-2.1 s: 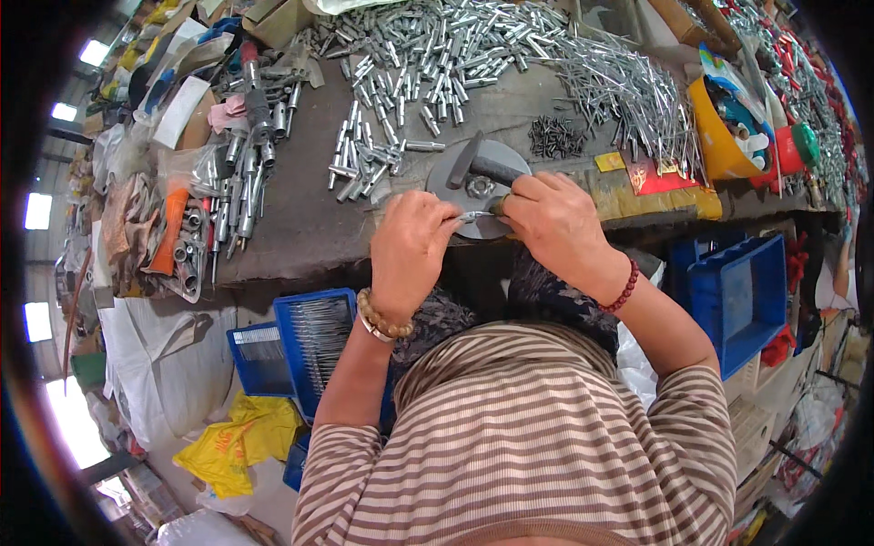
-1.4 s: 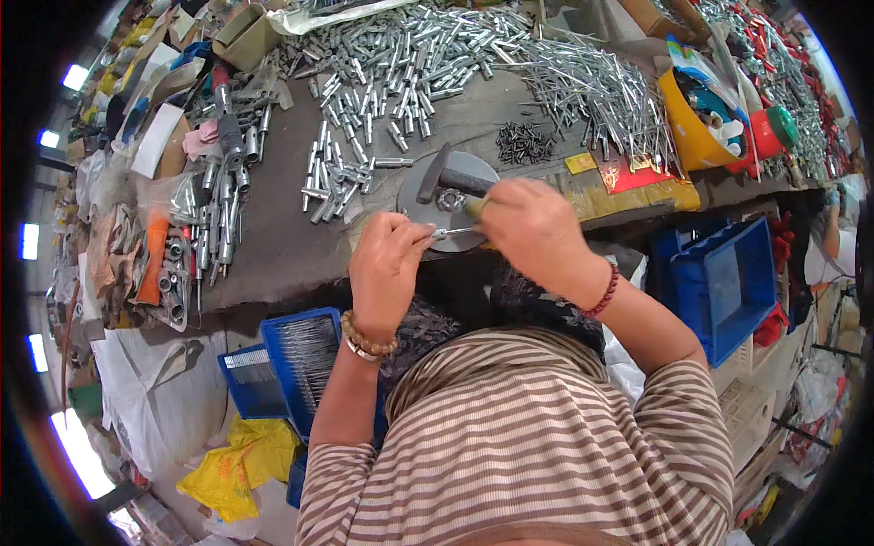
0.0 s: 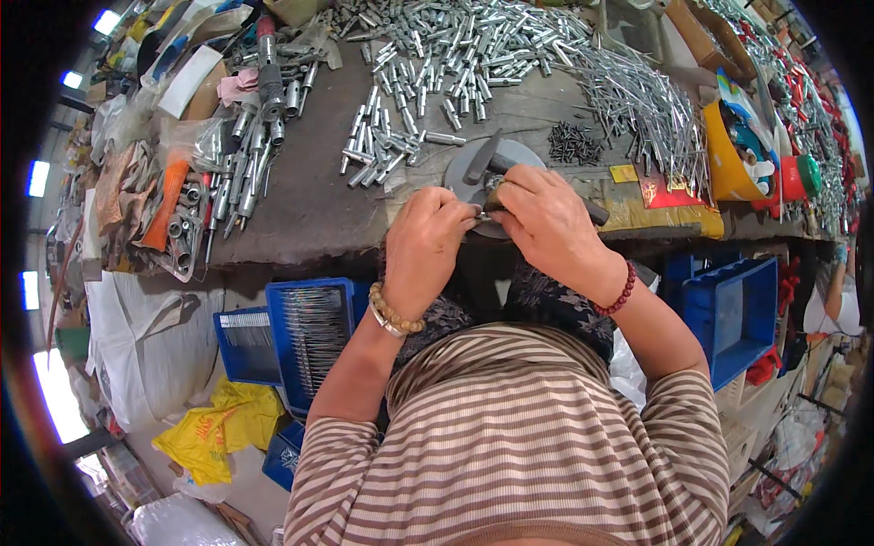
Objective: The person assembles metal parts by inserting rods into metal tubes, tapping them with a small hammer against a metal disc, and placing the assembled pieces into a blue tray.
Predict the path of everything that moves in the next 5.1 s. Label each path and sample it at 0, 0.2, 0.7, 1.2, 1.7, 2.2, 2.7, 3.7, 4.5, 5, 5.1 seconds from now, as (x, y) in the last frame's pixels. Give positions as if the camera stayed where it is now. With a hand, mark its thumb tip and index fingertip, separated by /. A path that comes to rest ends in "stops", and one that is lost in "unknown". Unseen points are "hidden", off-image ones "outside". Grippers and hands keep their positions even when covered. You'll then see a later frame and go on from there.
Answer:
small hammer: (511, 168) (511, 168) (530, 178) (532, 217) (533, 204) (531, 182) stops
silver metal tube: (477, 213) (478, 213) (480, 215) (477, 212) (479, 215) (472, 219) (455, 228) hidden hidden hidden hidden
thin metal rod: hidden hidden (518, 216) (507, 213) (512, 212) (505, 242) (479, 271) hidden hidden hidden hidden
silver metal tube: (358, 156) (358, 156) (358, 156) (358, 156) (358, 156) (358, 156) hidden hidden (363, 156) (413, 176) (424, 180)
left hand: (465, 221)/(469, 210) (464, 219)/(469, 210) (470, 218)/(472, 209) (466, 219)/(470, 208) (463, 221)/(467, 210) (464, 223)/(470, 203) (461, 250)/(436, 212) (310, 325)/(298, 330) (353, 182)/(350, 156) (355, 167)/(350, 159) (375, 178)/(369, 171)
right hand: (502, 217)/(504, 205) (499, 217)/(498, 205) (552, 199)/(549, 176) (562, 241)/(551, 221) (555, 235)/(549, 210) (526, 262)/(542, 252) (487, 298)/(496, 294) (491, 290)/(479, 281) (500, 293)/(502, 290) (570, 252)/(574, 238) (641, 210)/(647, 203)

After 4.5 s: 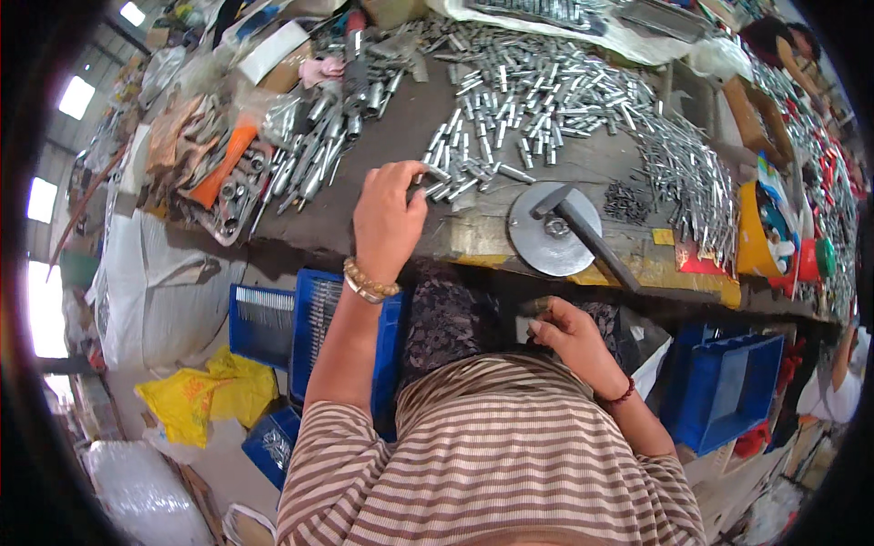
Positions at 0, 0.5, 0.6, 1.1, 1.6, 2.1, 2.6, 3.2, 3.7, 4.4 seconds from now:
silver metal tube: (436, 172) (481, 201) (491, 207) (539, 241) (536, 244) stops
thin metal rod: hidden hidden hidden hidden (567, 253) (553, 254) (547, 253) (558, 258) (562, 257) hidden
left hand: (418, 193)/(421, 168) (423, 179)/(419, 171) (441, 195)/(437, 187) (523, 248)/(521, 237) (521, 249)/(522, 239) (513, 248)/(519, 237) stops
right hand: (531, 324)/(532, 322) (603, 297)/(608, 286) (669, 270)/(676, 265) (678, 250)/(680, 246) (587, 264)/(594, 261) (576, 264)/(580, 260) (569, 264)/(572, 259) (632, 230)/(645, 225) (615, 232)/(627, 231) (547, 254)/(554, 246)

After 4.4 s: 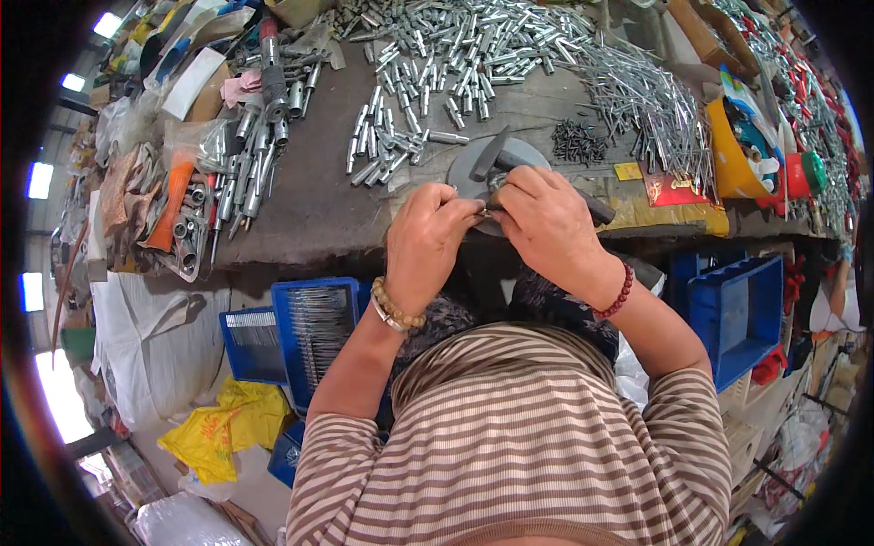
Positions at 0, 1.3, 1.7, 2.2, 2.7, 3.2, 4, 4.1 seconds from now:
small hammer: (516, 164) (538, 176) (549, 206) (542, 214) (530, 221) (543, 176) stops
silver metal tube: (481, 212) (483, 212) (482, 210) (482, 209) (478, 209) (482, 213) (442, 221) (430, 222)
thin metal rod: hidden (522, 213) (519, 214) (512, 207) (528, 205) (514, 213) (466, 272) (455, 274)
left hand: (467, 218)/(473, 203) (472, 218)/(476, 204) (469, 216)/(473, 202) (466, 216)/(473, 203) (466, 215)/(469, 204) (470, 218)/(474, 203) (448, 247)/(418, 214) (441, 245)/(411, 214)
right hand: (501, 216)/(506, 205) (563, 197)/(565, 178) (574, 240)/(571, 218) (564, 244)/(554, 225) (563, 249)/(548, 232) (546, 225)/(549, 217) (491, 300)/(493, 281) (495, 299)/(493, 278)

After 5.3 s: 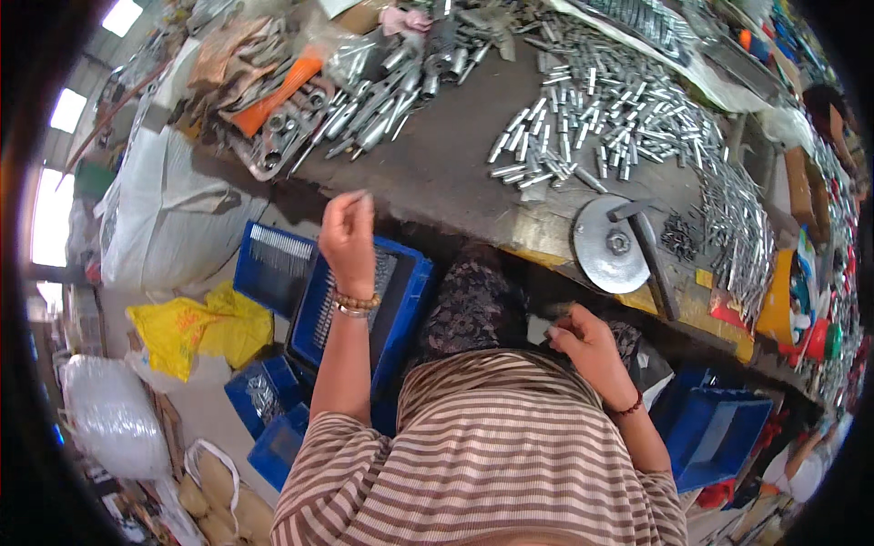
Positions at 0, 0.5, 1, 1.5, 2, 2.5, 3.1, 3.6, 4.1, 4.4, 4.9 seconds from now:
silver metal tube: (507, 171) (496, 172) (548, 218) (593, 256) (584, 256) (588, 259) stops
thin metal rod: hidden hidden hidden (696, 265) (606, 267) (601, 268) (617, 275) stops
left hand: (364, 199)/(360, 195) (478, 180)/(488, 165) (530, 224)/(549, 204) (585, 262)/(593, 243) (572, 259)/(579, 247) stops
right hand: (552, 331)/(557, 329) (585, 338)/(595, 335) (724, 270)/(724, 265) (698, 277)/(701, 273) (619, 283)/(626, 278) (615, 278)/(617, 272) (679, 268)/(687, 265) (635, 264)/(649, 262) (607, 263)/(619, 257) (609, 267)/(614, 259) (653, 270)/(660, 249)

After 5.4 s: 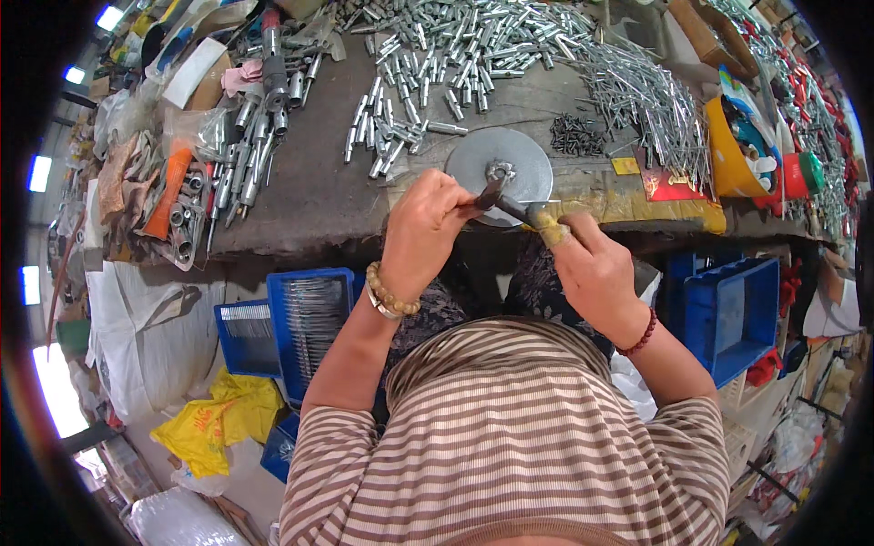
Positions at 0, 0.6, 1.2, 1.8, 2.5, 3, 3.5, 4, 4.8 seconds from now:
small hammer: (526, 214) (535, 172) stops
silver metal tube: (472, 203) (480, 207) (475, 214) (326, 301) hidden hidden hidden hidden hidden
thin metal rod: (527, 203) (510, 204) (492, 259) (359, 320) hidden hidden hidden hidden hidden
silver metal tube: (350, 145) (350, 145) (350, 145) (350, 145) (350, 145) (350, 145) (344, 158) (471, 204) (471, 209)
left hand: (469, 210)/(469, 198) (468, 213)/(468, 200) (467, 231)/(444, 195) (334, 306)/(318, 301) (307, 328)/(294, 334) (336, 168)/(317, 146) (332, 171)/(316, 145) (449, 214)/(451, 181) (464, 215)/(465, 203)
right hand: (561, 249)/(547, 227) (542, 213)/(541, 199) (499, 280)/(513, 277) (492, 289)/(481, 277) (488, 289)/(480, 283) (477, 293)/(487, 285) (612, 203)/(626, 198) (625, 161)/(619, 143) (539, 219)/(536, 210)

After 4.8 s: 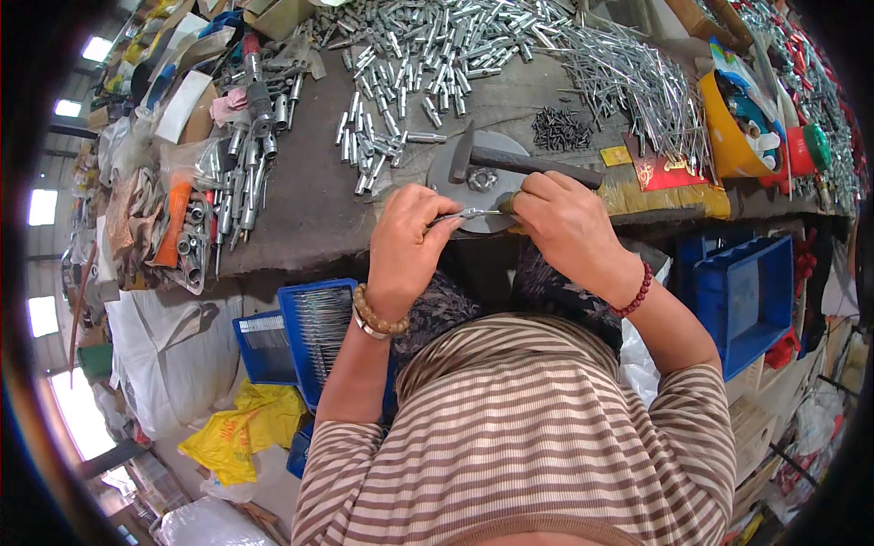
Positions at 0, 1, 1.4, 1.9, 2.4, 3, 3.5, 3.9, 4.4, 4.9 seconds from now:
small hammer: (523, 164) (523, 164) (523, 164) (523, 164) (523, 164) (523, 164) (525, 176) (520, 207) (540, 200) (517, 183)
silver metal tube: (456, 216) (459, 220) (445, 216) (474, 217) (476, 211) (470, 210) (476, 220) (460, 210) stops
thin metal rod: (489, 212) (505, 216) (489, 212) (516, 212) hidden hidden (522, 215) (494, 208) (509, 210) (500, 204)
left hand: (452, 222)/(453, 209) (450, 225)/(451, 216) (443, 223)/(442, 217) (474, 221)/(468, 214) (469, 220)/(464, 212) (466, 220)/(463, 211) (474, 226)/(467, 218) (454, 217)/(451, 206) stops
right hand: (527, 220)/(522, 211) (557, 187)/(567, 180) (582, 146)/(595, 139) (568, 164)/(580, 158) (499, 215)/(499, 204) (496, 216)/(496, 209) (556, 197)/(548, 170) (551, 233)/(546, 209) (547, 237)/(544, 204) (539, 217)/(540, 191)

